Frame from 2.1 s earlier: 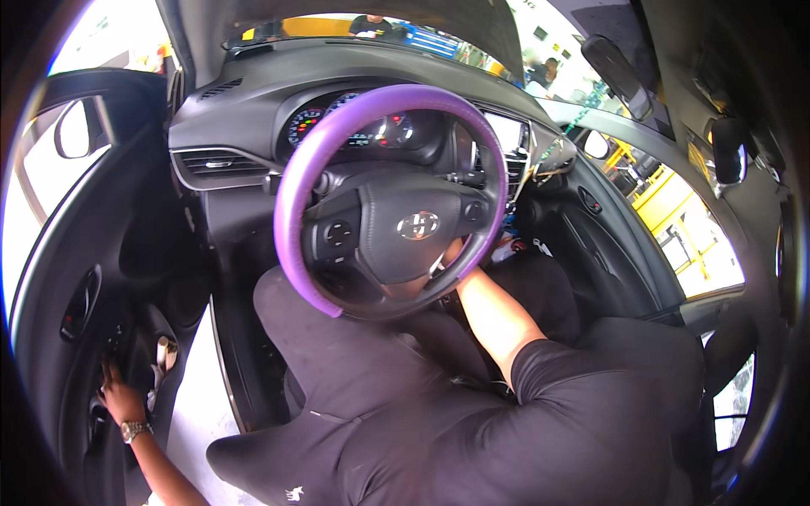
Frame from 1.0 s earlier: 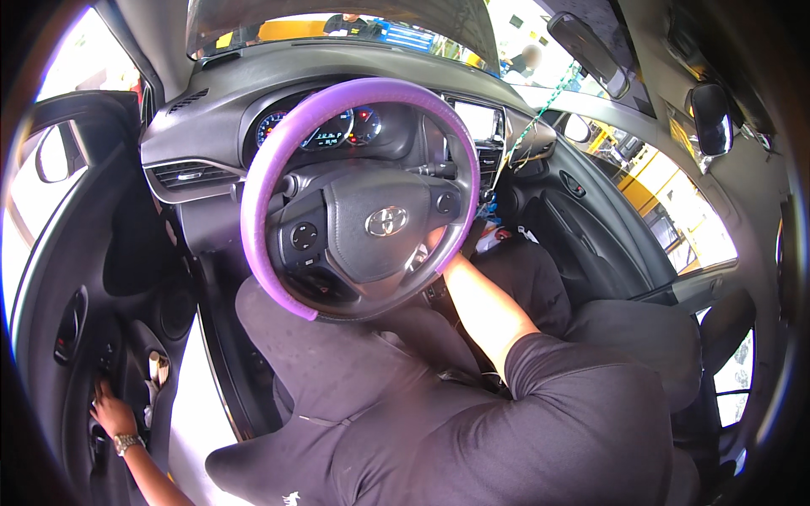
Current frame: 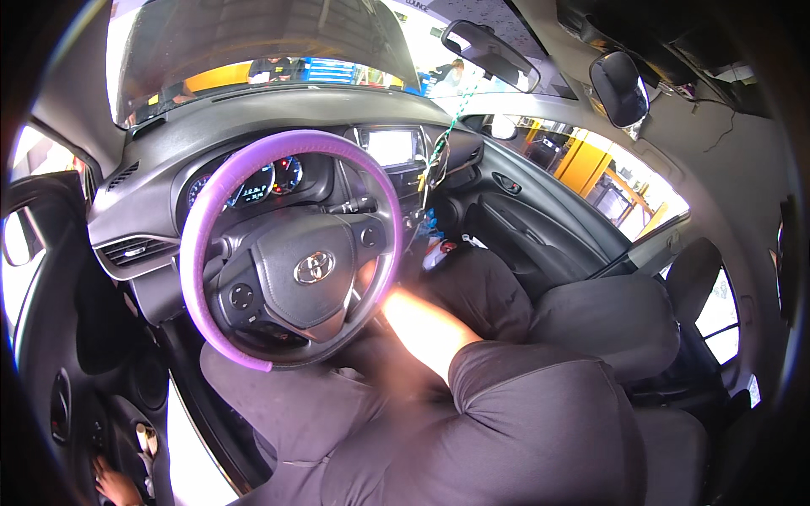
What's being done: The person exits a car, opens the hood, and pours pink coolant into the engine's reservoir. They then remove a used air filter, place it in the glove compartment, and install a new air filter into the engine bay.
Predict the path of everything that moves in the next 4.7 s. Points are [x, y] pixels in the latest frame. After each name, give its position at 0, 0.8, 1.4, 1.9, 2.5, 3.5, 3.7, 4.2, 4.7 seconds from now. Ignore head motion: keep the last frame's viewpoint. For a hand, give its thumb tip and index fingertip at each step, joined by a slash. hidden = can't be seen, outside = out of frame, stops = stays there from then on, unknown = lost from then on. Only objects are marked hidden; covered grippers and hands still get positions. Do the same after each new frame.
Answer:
dark car door: [66, 379] [66, 379] [75, 406] [79, 407] hidden hidden hidden hidden hidden
left hand: [108, 476]/[93, 456] [117, 474]/[105, 456] [141, 485]/[126, 466] outside/[157, 493] unknown

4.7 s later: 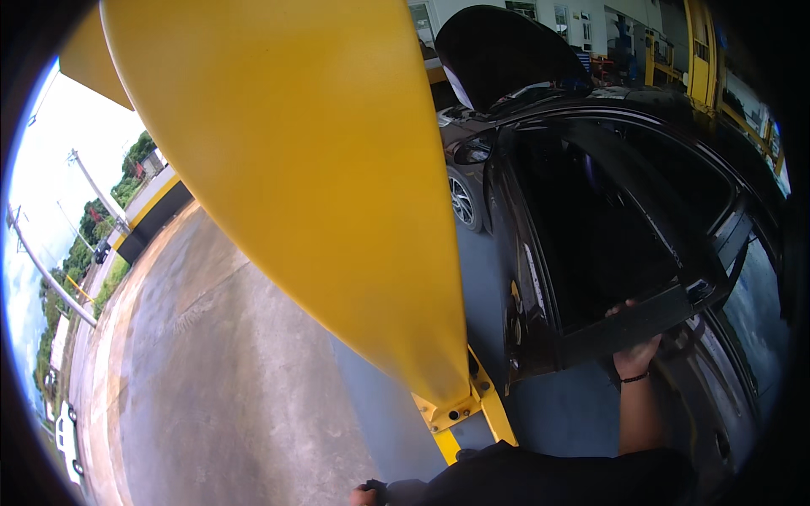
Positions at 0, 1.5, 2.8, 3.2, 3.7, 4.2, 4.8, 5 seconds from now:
dark car door: [557, 253] [563, 205] [563, 205] [563, 205] hidden hidden hidden hidden
green rag: [376, 491] [278, 289] [365, 143] [388, 128] [397, 126] [400, 130] [397, 134] [394, 136]
left hand: [372, 490]/[366, 485] [282, 285]/[282, 285] [367, 140]/[369, 145] [390, 125]/[389, 130] [400, 124]/[397, 128] [402, 127]/[399, 133] [396, 131]/[394, 136] [394, 133]/[391, 138]
right hand: [662, 318]/[636, 308] [329, 231]/[336, 235] [365, 130]/[368, 134] [448, 118]/[452, 120] [478, 136]/[480, 139] [478, 133]/[479, 136] [482, 126]/[486, 128] [484, 125]/[487, 126]

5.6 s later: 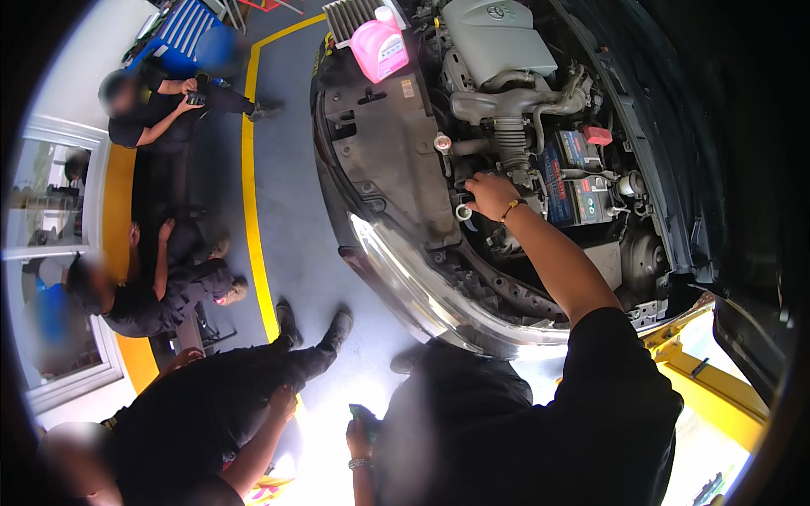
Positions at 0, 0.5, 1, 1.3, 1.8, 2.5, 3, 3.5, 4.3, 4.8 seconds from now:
green rag: [366, 420] [348, 339] [394, 313] [501, 336] [426, 298] [493, 316] [278, 206] [400, 143] [250, 22] outside
left hand: [357, 418]/[363, 421] [334, 353]/[352, 332] [360, 301]/[402, 293] [490, 353]/[502, 319] [430, 298]/[438, 271] [487, 280]/[496, 273] [280, 220]/[298, 203] [209, 181]/[213, 175] [190, 61]/[193, 57] unknown
right hand: [466, 207]/[470, 190] [360, 365]/[348, 344] [454, 368]/[442, 345] [460, 337]/[467, 304] [431, 281]/[411, 279] [421, 342]/[458, 272] [323, 240]/[313, 240] [388, 150]/[398, 150] [253, 14]/[255, 14] outside

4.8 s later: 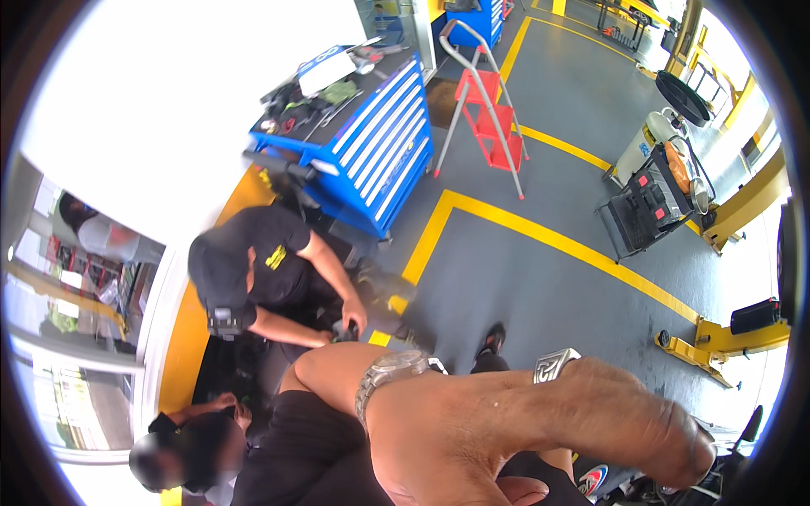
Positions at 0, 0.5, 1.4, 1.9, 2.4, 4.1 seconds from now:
green rag: [555, 319] [584, 207] [458, 97] [412, 59] [345, 76] hidden
black headlamp: [289, 108] [289, 108] [289, 108] [280, 116] [316, 146] outside
left hand: [554, 493]/outside [593, 70]/[592, 27] [319, 100]/[314, 101] [277, 109]/[267, 117] [311, 133]/[297, 144] outside
right hand: [569, 371]/[567, 365] [587, 204]/[583, 203] [460, 91]/[456, 93] [417, 55]/[411, 57] [350, 75]/[339, 72] outside

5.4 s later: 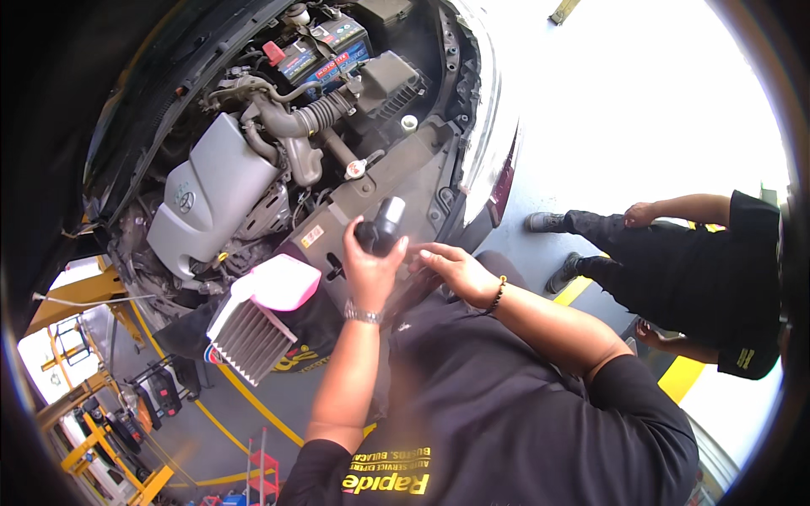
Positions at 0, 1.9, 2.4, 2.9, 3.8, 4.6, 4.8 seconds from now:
black headlamp: [382, 228] [404, 127] stops
left hand: [405, 239]/[359, 217] [422, 142]/[383, 115] [429, 133]/[383, 116] [419, 122]/[375, 116] [429, 124]/[374, 108] [410, 106]/[369, 120] [416, 104]/[377, 117]
right hand: [426, 254]/[413, 255] [438, 210]/[418, 201] [465, 184]/[454, 177] [456, 160]/[443, 150] [422, 140]/[399, 124] stops

